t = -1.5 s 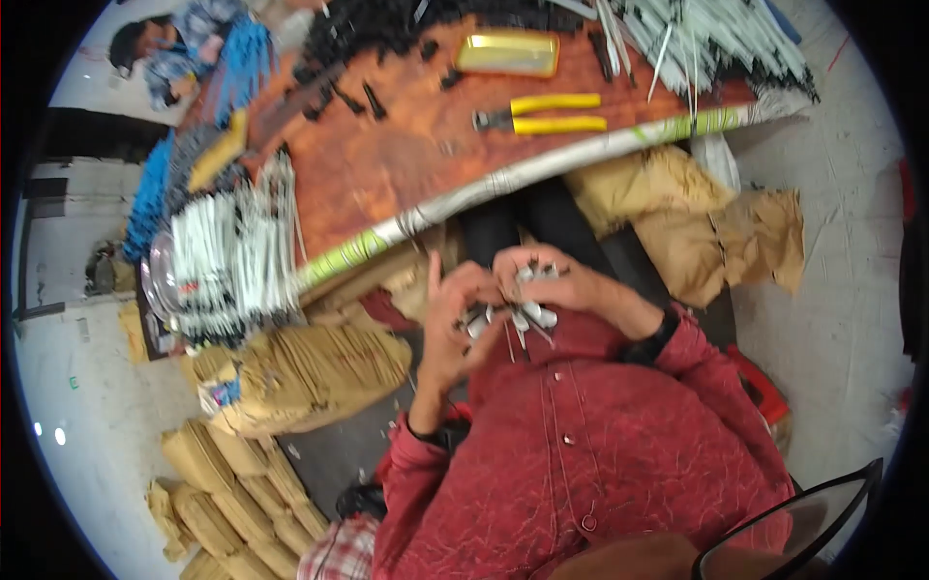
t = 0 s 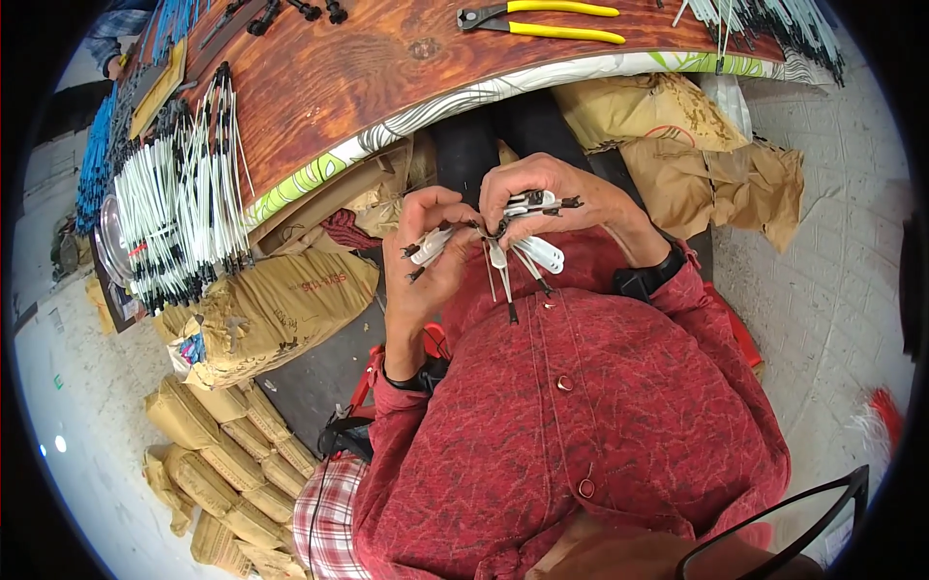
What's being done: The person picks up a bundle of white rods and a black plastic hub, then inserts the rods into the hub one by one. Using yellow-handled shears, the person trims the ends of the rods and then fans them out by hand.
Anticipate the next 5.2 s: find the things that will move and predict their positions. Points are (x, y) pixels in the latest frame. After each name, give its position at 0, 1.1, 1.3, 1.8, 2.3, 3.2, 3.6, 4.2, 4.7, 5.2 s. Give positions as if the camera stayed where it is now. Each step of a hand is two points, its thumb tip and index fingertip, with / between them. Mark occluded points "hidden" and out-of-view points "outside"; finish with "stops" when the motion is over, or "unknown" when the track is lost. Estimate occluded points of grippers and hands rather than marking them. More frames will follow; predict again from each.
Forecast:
bundle of white rods with black tips: (501, 239) (516, 273) (516, 273) (513, 254) (499, 237) (498, 239) (492, 251) (484, 227) (499, 223) (489, 219)
short black plastic hub: outside outside outside outside outside outside outside outside outside (344, 43)
left hand: (475, 234)/(457, 201) (488, 278)/(495, 265) (487, 281)/(491, 267) (487, 258)/(477, 243) (480, 250)/(476, 234) (488, 246)/(474, 235) (488, 253)/(469, 251) (390, 133)/(391, 114) outside (354, 55)/(348, 32)
right hand: (510, 246)/(498, 227) (528, 271)/(513, 257) (525, 269)/(512, 254) (512, 251)/(506, 228) (500, 245)/(495, 221) (500, 245)/(495, 218) (497, 250)/(486, 231) (495, 229)/(489, 212) (509, 226)/(505, 210) (500, 219)/(495, 201)

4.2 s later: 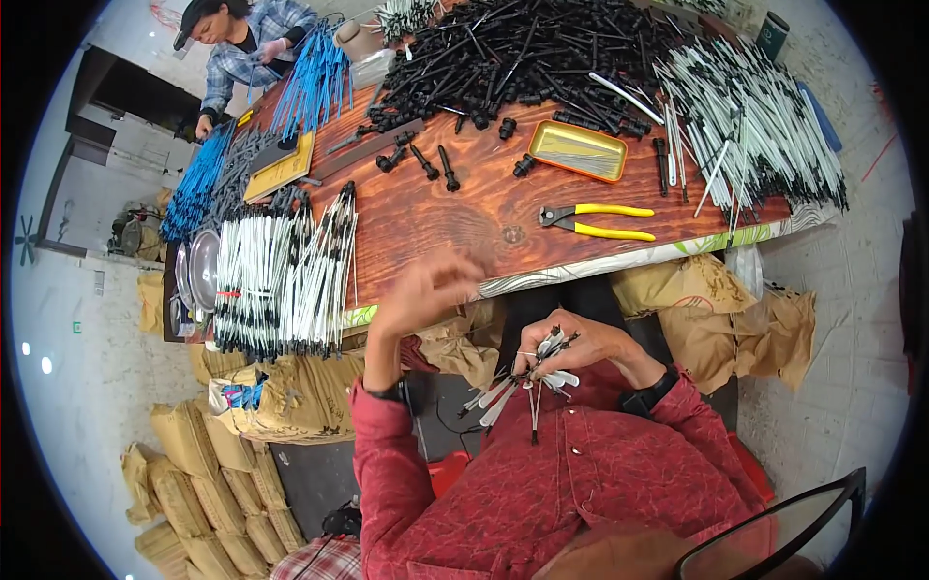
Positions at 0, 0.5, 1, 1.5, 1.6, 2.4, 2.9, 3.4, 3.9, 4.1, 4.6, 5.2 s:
bundle of white rods with black tips: (531, 377) (543, 375) (536, 371) (543, 361) (546, 358) (545, 357) (537, 364) (536, 365) (537, 368) (540, 367) (533, 383) (535, 379)
short black plastic hub: (524, 165) (511, 168) (451, 213) (487, 171) (498, 174) (498, 174) (501, 181) (491, 184) (472, 165) (472, 165) hidden hidden
long black plastic hub with stem: (449, 170) (449, 170) (449, 170) (449, 170) (449, 170) (449, 170) (449, 170) (449, 170) (439, 162) (455, 208) (509, 368) (516, 354)
left hand: (476, 296)/(478, 279) (511, 177)/(502, 158) (456, 223)/(455, 203) (473, 175)/(481, 151) (462, 170)/(468, 144) (475, 166)/(489, 149) (501, 190)/(496, 170) (487, 192)/(482, 174) (448, 191)/(443, 173) (460, 229)/(458, 212) (504, 382)/(517, 361) (520, 366)/(518, 345)
right hand: (540, 379)/(537, 366) (550, 379)/(549, 366) (544, 372)/(543, 358) (550, 365)/(551, 354) (553, 361)/(554, 350) (550, 361)/(551, 348) (545, 368)/(547, 355) (546, 369)/(548, 352) (546, 372)/(545, 358) (545, 376)/(545, 362) (540, 387)/(539, 373) (541, 383)/(542, 368)

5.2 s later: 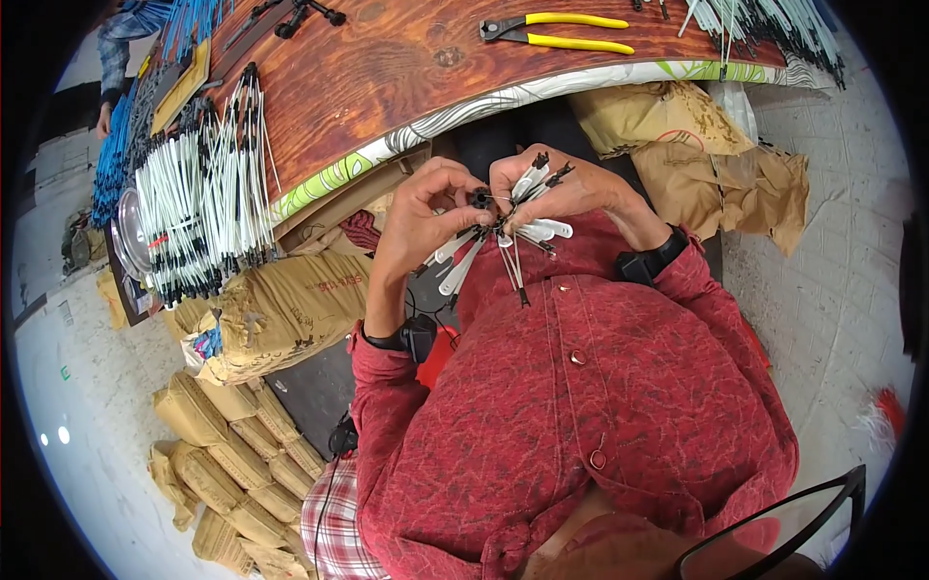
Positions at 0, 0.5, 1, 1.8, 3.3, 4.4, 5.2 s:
long black plastic hub with stem: (479, 200) (475, 196) (462, 197) (485, 206) (490, 220) (486, 214) (484, 224)
left hand: (486, 214)/(479, 188) (491, 209)/(477, 193) (472, 210)/(469, 188) (475, 217)/(478, 200) (476, 232)/(484, 212) (474, 216)/(471, 209) (470, 252)/(474, 225)
right hand: (516, 232)/(514, 212) (514, 228)/(512, 210) (512, 230)/(508, 215) (511, 230)/(509, 210) (505, 231)/(504, 210) (495, 232)/(500, 207) (499, 236)/(495, 212)

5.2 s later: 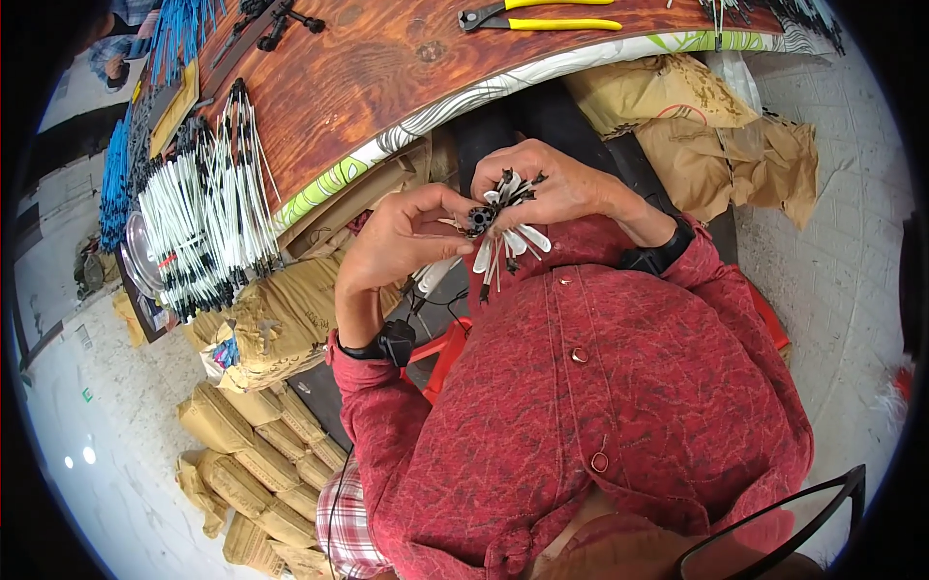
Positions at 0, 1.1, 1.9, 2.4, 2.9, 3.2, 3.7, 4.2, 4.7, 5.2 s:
bundle of white rods with black tips: (496, 228) (492, 238) (495, 236) (488, 232) (472, 205) (459, 186) (456, 189) (452, 183) (443, 191) (441, 191)
long black plastic hub with stem: (480, 217) (484, 227) (487, 225) (477, 223) (466, 198) (457, 179) (456, 184) (452, 175) (442, 185) (438, 184)
left hand: (469, 247)/(471, 219) (465, 237)/(479, 217) (470, 231)/(471, 211) (466, 225)/(460, 186) (441, 246)/(429, 223) (501, 243)/(448, 187) (480, 220)/(440, 184) (470, 201)/(440, 167) (461, 196)/(441, 177) (454, 195)/(438, 177)
right hand: (499, 228)/(492, 204) (505, 232)/(497, 208) (508, 228)/(496, 210) (495, 231)/(476, 213) (482, 212)/(470, 189) (472, 197)/(469, 173) (463, 201)/(472, 172) (464, 192)/(474, 169) (464, 198)/(463, 173) (468, 205)/(464, 170)

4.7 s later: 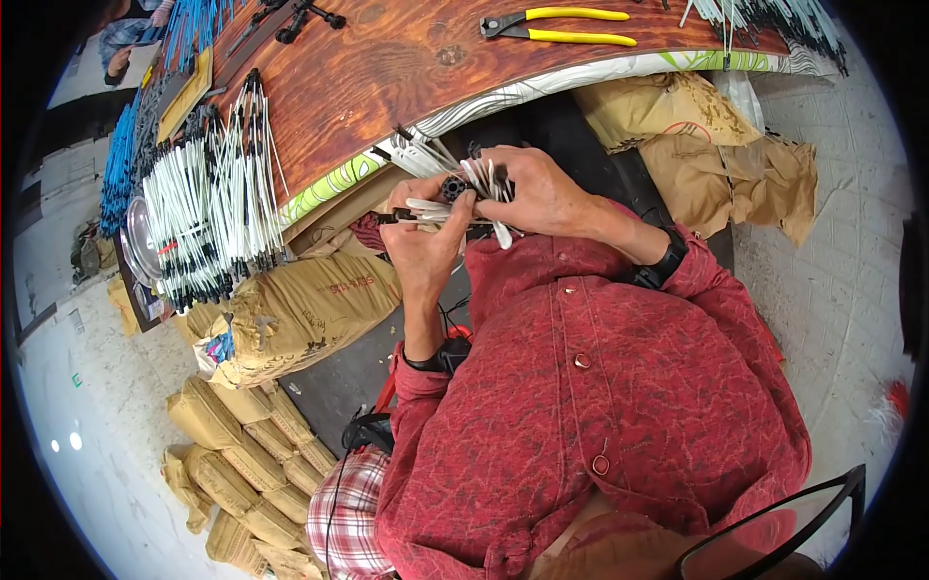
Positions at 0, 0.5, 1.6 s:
bundle of white rods with black tips: (454, 194) (452, 194) (474, 227)
long black plastic hub with stem: (453, 188) (449, 187) (474, 221)
left hand: (471, 200)/(452, 180) (464, 199)/(450, 180) (479, 235)/(480, 207)
right hand: (475, 202)/(475, 177) (478, 209)/(477, 174) (507, 232)/(501, 213)

